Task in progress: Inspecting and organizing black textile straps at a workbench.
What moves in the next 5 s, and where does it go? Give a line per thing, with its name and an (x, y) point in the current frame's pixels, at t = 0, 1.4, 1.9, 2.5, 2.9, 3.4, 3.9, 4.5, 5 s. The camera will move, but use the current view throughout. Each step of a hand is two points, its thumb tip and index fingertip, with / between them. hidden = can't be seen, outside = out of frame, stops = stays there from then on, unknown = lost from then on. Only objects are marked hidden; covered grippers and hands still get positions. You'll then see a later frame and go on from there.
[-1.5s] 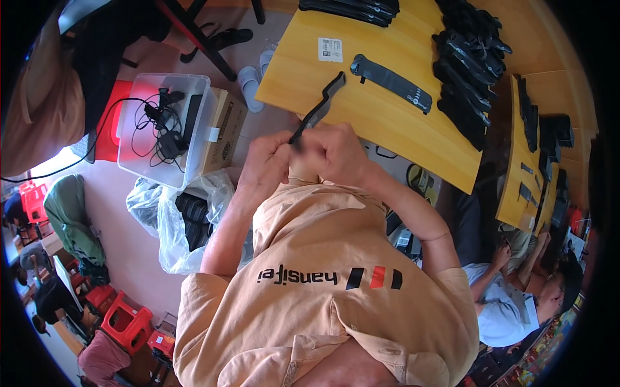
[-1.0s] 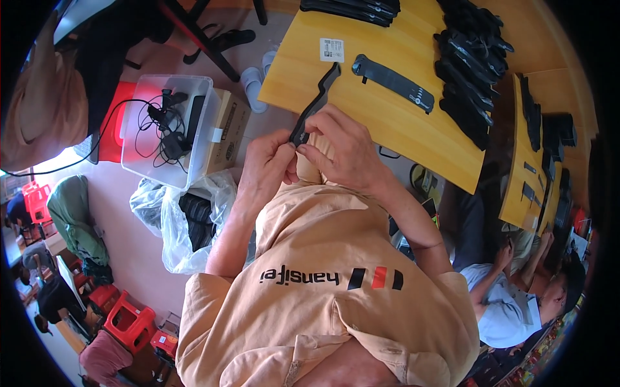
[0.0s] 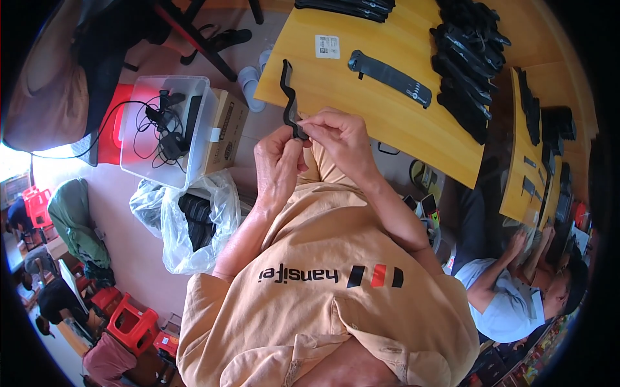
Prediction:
thin bundle of black straps: (290, 102) (286, 92) (268, 94) (285, 125) (291, 130) (218, 103) (308, 65) (309, 56) (309, 56)
black strap with white logo: hidden hidden hidden hidden (339, 111) (499, 136) (481, 132) (418, 148) (381, 109)
left hand: (296, 137)/(307, 146) (296, 113)/(303, 129) (295, 118)/(292, 138) (265, 152)/(259, 185) (233, 143)/(221, 171) (158, 143)/(160, 174) (290, 100)/(308, 118) (417, 154)/(416, 136) (348, 97)/(343, 102)
right hand: (304, 133)/(302, 126) (306, 116)/(306, 115) (303, 113)/(301, 115) (276, 166)/(290, 167) (378, 94)/(390, 120) (531, 141)/(525, 159) (499, 152)/(499, 144) (424, 149)/(426, 138) (426, 127)/(425, 125)

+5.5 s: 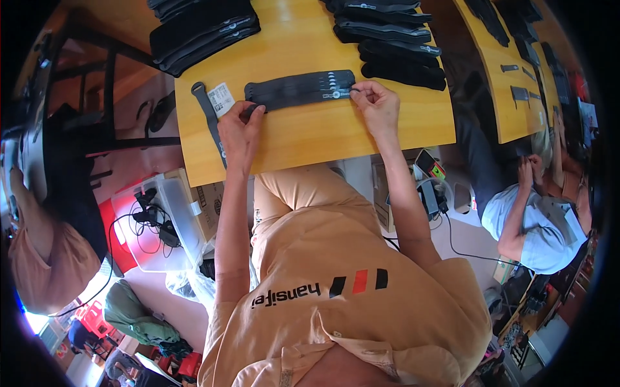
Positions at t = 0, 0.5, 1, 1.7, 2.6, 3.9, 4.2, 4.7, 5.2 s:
left hand: (261, 107)/(253, 108) (256, 107)/(251, 108) (255, 107)/(250, 109) (255, 106)/(247, 109) (255, 104)/(247, 110) (255, 102)/(242, 113) (248, 103)/(238, 106) (321, 126)/(306, 90) (318, 127)/(292, 91)
right hand: (352, 92)/(353, 89) (355, 94)/(354, 88) (355, 94)/(356, 89) (356, 93)/(361, 91) (356, 93)/(360, 92) (357, 92)/(360, 91) (355, 91)/(358, 91) (336, 113)/(334, 93) (343, 119)/(347, 89)

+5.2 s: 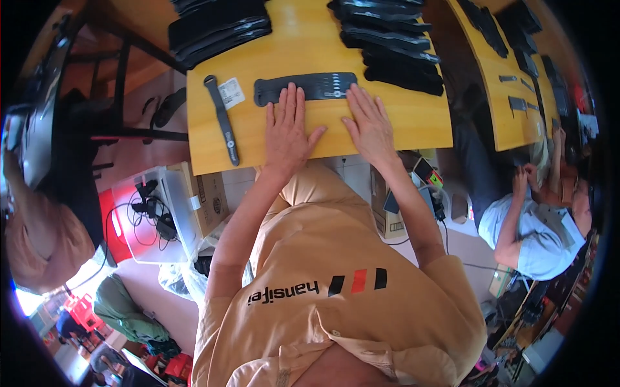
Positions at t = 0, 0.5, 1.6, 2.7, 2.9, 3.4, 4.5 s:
thin bundle of black straps: (222, 118) (218, 116) (224, 143) (216, 140) (226, 149) (235, 132) (221, 141)
left hand: (323, 126)/(300, 90) (232, 146)/(210, 137) (256, 158)/(267, 159) (260, 167)/(262, 168) (266, 166)/(272, 177) (251, 154)/(258, 169) (256, 166)/(265, 163)
right hand: (346, 119)/(352, 92) (330, 133)/(326, 122) (276, 174)/(271, 158) (274, 177)/(269, 171) (280, 166)/(273, 162) (266, 161)/(263, 157) (272, 167)/(268, 163)

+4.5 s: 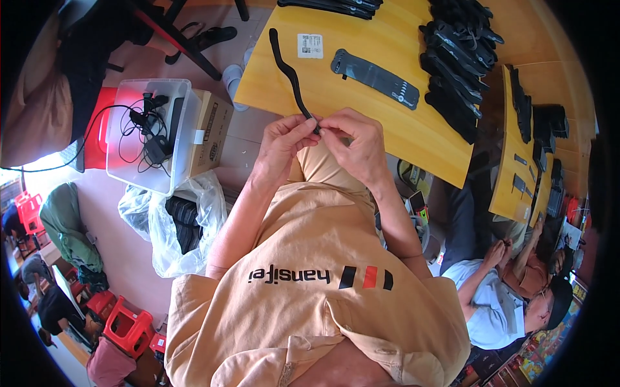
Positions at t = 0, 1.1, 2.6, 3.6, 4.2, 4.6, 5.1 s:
thin bundle of black straps: (293, 78) (287, 77) (290, 82) (281, 84) (282, 113) (293, 119) (300, 126)
left hand: (310, 120)/(318, 122) (310, 121)/(319, 124) (303, 126)/(314, 131) (301, 131)/(296, 134) (281, 154)/(274, 171) (281, 154)/(276, 171) (283, 148)/(280, 170)
right hand: (326, 128)/(325, 123) (320, 131)/(318, 123) (317, 136)/(313, 129) (313, 127)/(313, 126) (289, 159)/(301, 152) (283, 163)/(295, 168) (291, 150)/(300, 170)

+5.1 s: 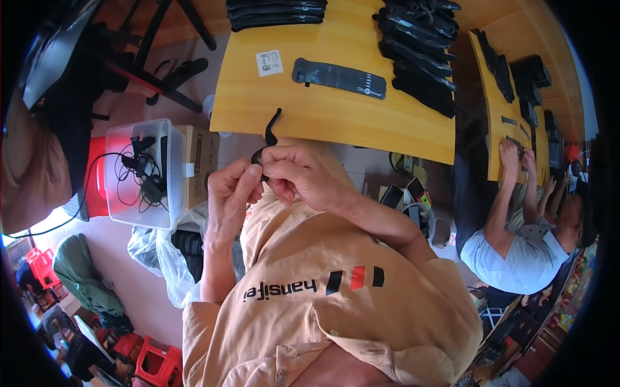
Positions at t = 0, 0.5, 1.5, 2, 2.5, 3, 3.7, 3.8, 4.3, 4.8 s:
thin bundle of black straps: (268, 142) (269, 137) (178, 174) (220, 93) (240, 88) stops
black strap with white logo: hidden hidden (431, 100) (429, 170) (403, 158) (353, 152) (337, 96) stops
left hand: (257, 165)/(260, 187) (253, 163)/(259, 187) (128, 189)/(131, 213) (193, 127)/(201, 143) (211, 134)/(223, 140) (348, 161)/(341, 159) (302, 88)/(300, 92) (300, 88)/(294, 90) stops
right hand: (265, 166)/(277, 183) (259, 175)/(276, 177) (480, 105)/(480, 121) (479, 156)/(476, 173) (444, 166)/(441, 159) (386, 149)/(385, 138) (380, 104)/(379, 101) stops

